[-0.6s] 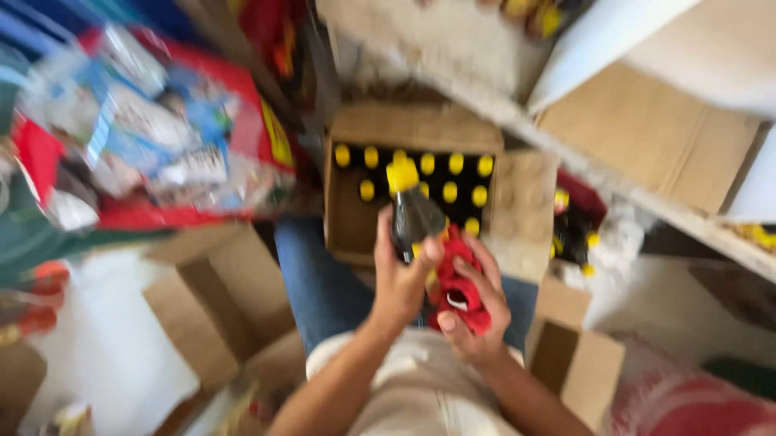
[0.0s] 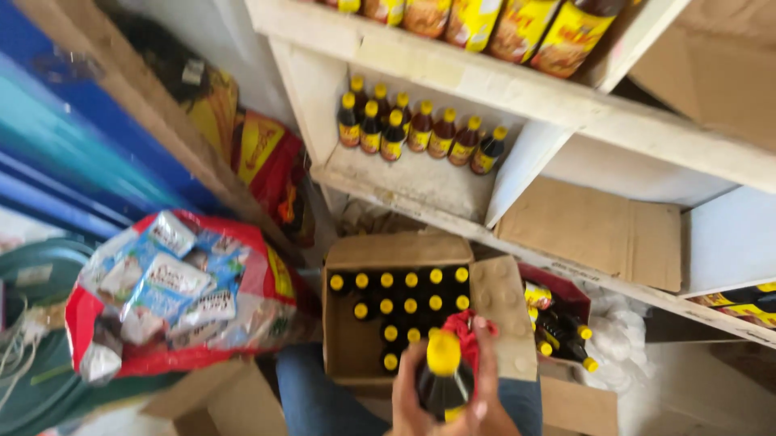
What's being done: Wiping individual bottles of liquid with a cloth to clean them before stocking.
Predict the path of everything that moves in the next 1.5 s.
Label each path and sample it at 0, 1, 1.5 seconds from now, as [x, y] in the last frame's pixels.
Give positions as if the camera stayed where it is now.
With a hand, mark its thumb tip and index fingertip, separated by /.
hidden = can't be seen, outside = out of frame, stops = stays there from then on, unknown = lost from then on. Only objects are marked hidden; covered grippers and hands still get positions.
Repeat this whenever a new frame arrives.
dark sauce bottle with yellow cap: [444, 383] [457, 402] [472, 407]
red cloth: [464, 338] [456, 356] [438, 363]
left hand: [483, 364]/[443, 335] [462, 386]/[449, 375] [457, 368]/[457, 381]
right hand: [472, 353]/[466, 332] [446, 378]/[446, 393] [448, 356]/[448, 376]

